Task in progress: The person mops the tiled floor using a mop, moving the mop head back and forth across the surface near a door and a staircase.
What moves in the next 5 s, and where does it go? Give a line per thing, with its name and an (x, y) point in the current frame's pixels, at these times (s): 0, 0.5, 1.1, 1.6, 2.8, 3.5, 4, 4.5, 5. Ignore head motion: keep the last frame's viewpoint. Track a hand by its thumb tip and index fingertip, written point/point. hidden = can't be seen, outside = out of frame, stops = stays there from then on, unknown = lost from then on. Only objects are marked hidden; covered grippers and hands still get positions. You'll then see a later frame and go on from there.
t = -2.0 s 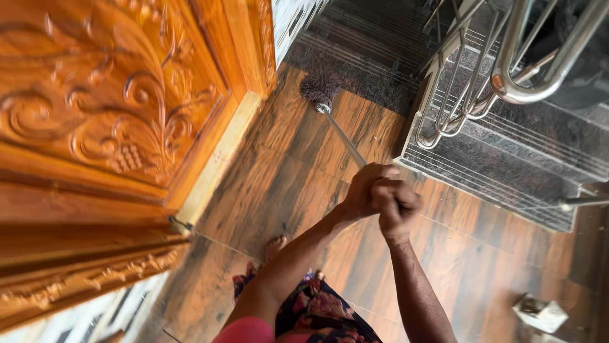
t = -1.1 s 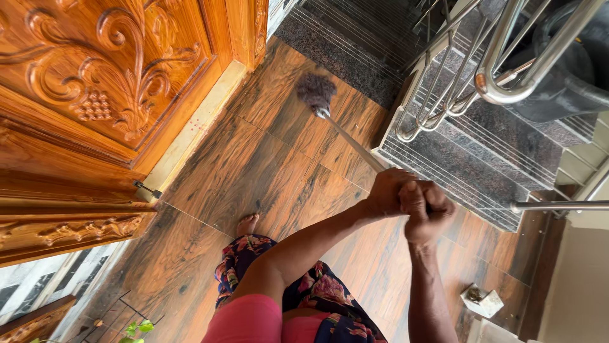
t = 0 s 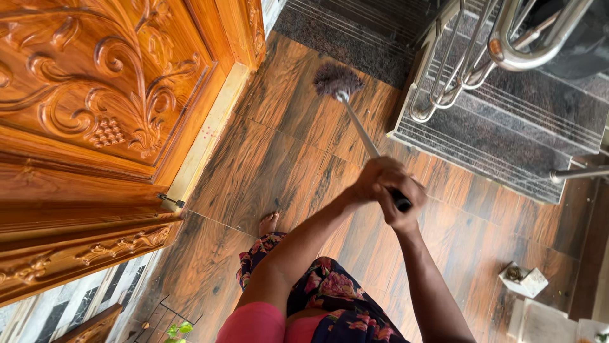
string mop with metal handle: (362, 131) (384, 135) (396, 132) (424, 176) (456, 196) (418, 238) (399, 228) (389, 224) (379, 264)
left hand: (410, 188)/(402, 183) (434, 213)/(422, 204) (426, 196)/(418, 193) (481, 266)/(461, 259) (487, 283)/(474, 272) (442, 326)/(434, 314) (406, 310)/(397, 301) (409, 303)/(403, 293) (403, 337)/(394, 325)
right hand: (383, 185)/(386, 186) (419, 208)/(418, 204) (402, 196)/(404, 197) (473, 264)/(471, 258) (498, 276)/(490, 274) (454, 335)/(449, 331) (398, 312)/(396, 308) (404, 308)/(402, 305) outside

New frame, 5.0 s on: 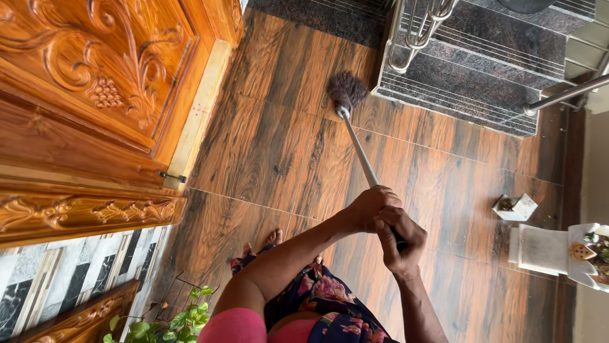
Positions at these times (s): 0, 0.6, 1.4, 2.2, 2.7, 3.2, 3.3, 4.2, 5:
string mop with metal handle: (363, 156) (383, 162) (387, 175) (371, 152) (369, 165) (334, 135) (329, 142) (273, 130) (247, 114)
left hand: (396, 224)/(386, 215) (410, 230)/(403, 224) (430, 248)/(419, 235) (415, 222)/(406, 213) (444, 236)/(427, 229) (394, 198)/(382, 197) (395, 212)/(381, 211) (324, 190)/(314, 192) (295, 168)/(283, 178)
right hand: (381, 220)/(381, 220) (397, 236)/(396, 233) (435, 246)/(426, 251) (420, 225)/(412, 221) (454, 246)/(446, 248) (387, 199)/(384, 203) (389, 216)/(386, 219) (301, 206)/(305, 210) (276, 199)/(273, 201)

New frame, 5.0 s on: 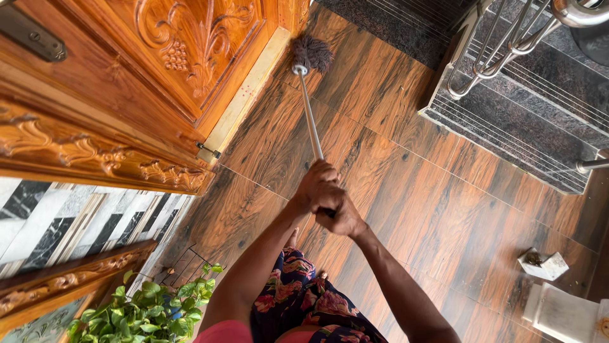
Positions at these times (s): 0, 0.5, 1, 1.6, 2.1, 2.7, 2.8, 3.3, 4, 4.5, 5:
string mop with metal handle: (311, 121) (310, 130) (333, 153) (357, 188) (363, 204) (382, 193) (379, 191) (367, 154) (376, 152) (391, 176) (383, 146)
left hand: (344, 182)/(329, 189) (334, 175)/(322, 181) (378, 221)/(368, 221) (392, 248)/(382, 243) (396, 247)/(381, 249) (430, 252)/(411, 247) (425, 247)/(403, 247) (392, 215)/(383, 212) (397, 209)/(384, 206) (422, 250)/(406, 220) (395, 203)/(387, 203)
right hand: (323, 210)/(320, 212) (316, 213)/(312, 215) (365, 247)/(359, 245) (374, 269)/(370, 264) (375, 284)/(373, 286) (423, 275)/(413, 271) (415, 277)/(406, 276) (369, 233)/(367, 230) (378, 219)/(375, 217) (404, 260)/(397, 256) (377, 222)/(373, 219)

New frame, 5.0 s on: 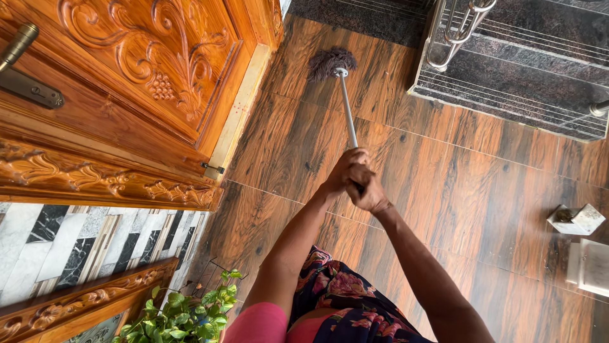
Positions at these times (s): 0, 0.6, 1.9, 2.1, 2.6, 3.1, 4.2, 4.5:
string mop with metal handle: (348, 114) (345, 132) (380, 142) (391, 162) (396, 148) (396, 170) (389, 153) (392, 129)
left hand: (372, 166)/(366, 168) (376, 175)/(360, 181) (407, 207)/(397, 200) (441, 232)/(419, 224) (428, 209)/(417, 204) (443, 231)/(428, 228) (432, 214)/(415, 211) (412, 189)/(403, 185)
right hand: (353, 183)/(350, 181) (343, 194)/(342, 195) (388, 215)/(382, 210) (423, 235)/(414, 229) (414, 209)/(409, 207) (423, 237)/(416, 234) (415, 222)/(403, 224) (388, 186)/(382, 189)

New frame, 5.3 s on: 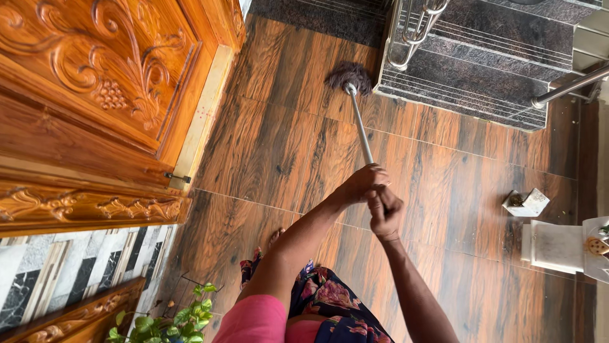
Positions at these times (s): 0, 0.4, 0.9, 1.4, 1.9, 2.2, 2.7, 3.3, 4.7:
string mop with metal handle: (363, 131) (356, 156) (350, 133) (341, 149) (339, 127) (340, 148) (336, 105) (340, 112) (370, 36)
left hand: (386, 198)/(380, 190) (408, 221)/(398, 218) (377, 204)/(370, 194) (378, 214)/(369, 211) (364, 193)/(355, 193) (377, 218)/(368, 210) (360, 163)/(350, 165) (379, 179)/(372, 176) (391, 90)/(379, 92)
right hand: (378, 192)/(372, 196) (403, 233)/(396, 230) (370, 202)/(363, 201) (368, 224)/(361, 226) (351, 202)/(344, 200) (367, 224)/(358, 224) (343, 171)/(337, 170) (370, 178)/(359, 177) (377, 88)/(370, 91)

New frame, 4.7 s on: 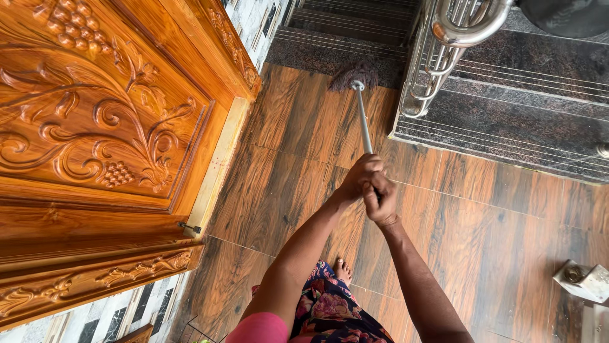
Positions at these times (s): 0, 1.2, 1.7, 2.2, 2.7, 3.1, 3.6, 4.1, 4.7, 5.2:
string mop with metal handle: (364, 126) (359, 118) (372, 108) (390, 98) (394, 91) (385, 108) (370, 91) (363, 103) (373, 88) (364, 97)
left hand: (389, 176)/(376, 178) (396, 179)/(385, 182) (409, 171)/(396, 168) (422, 164)/(411, 165) (427, 149)/(415, 146) (425, 179)/(408, 178) (405, 150)/(394, 149) (406, 157)/(396, 155) (419, 133)/(415, 132) (422, 137)/(417, 140)
right hand: (368, 185)/(362, 185) (373, 181)/(364, 179) (397, 163)/(385, 158) (407, 159)/(398, 159) (424, 136)/(413, 137) (408, 170)/(402, 166) (390, 146)/(386, 143) (395, 148)/(387, 142) (433, 116)/(427, 123) (449, 123)/(442, 129)

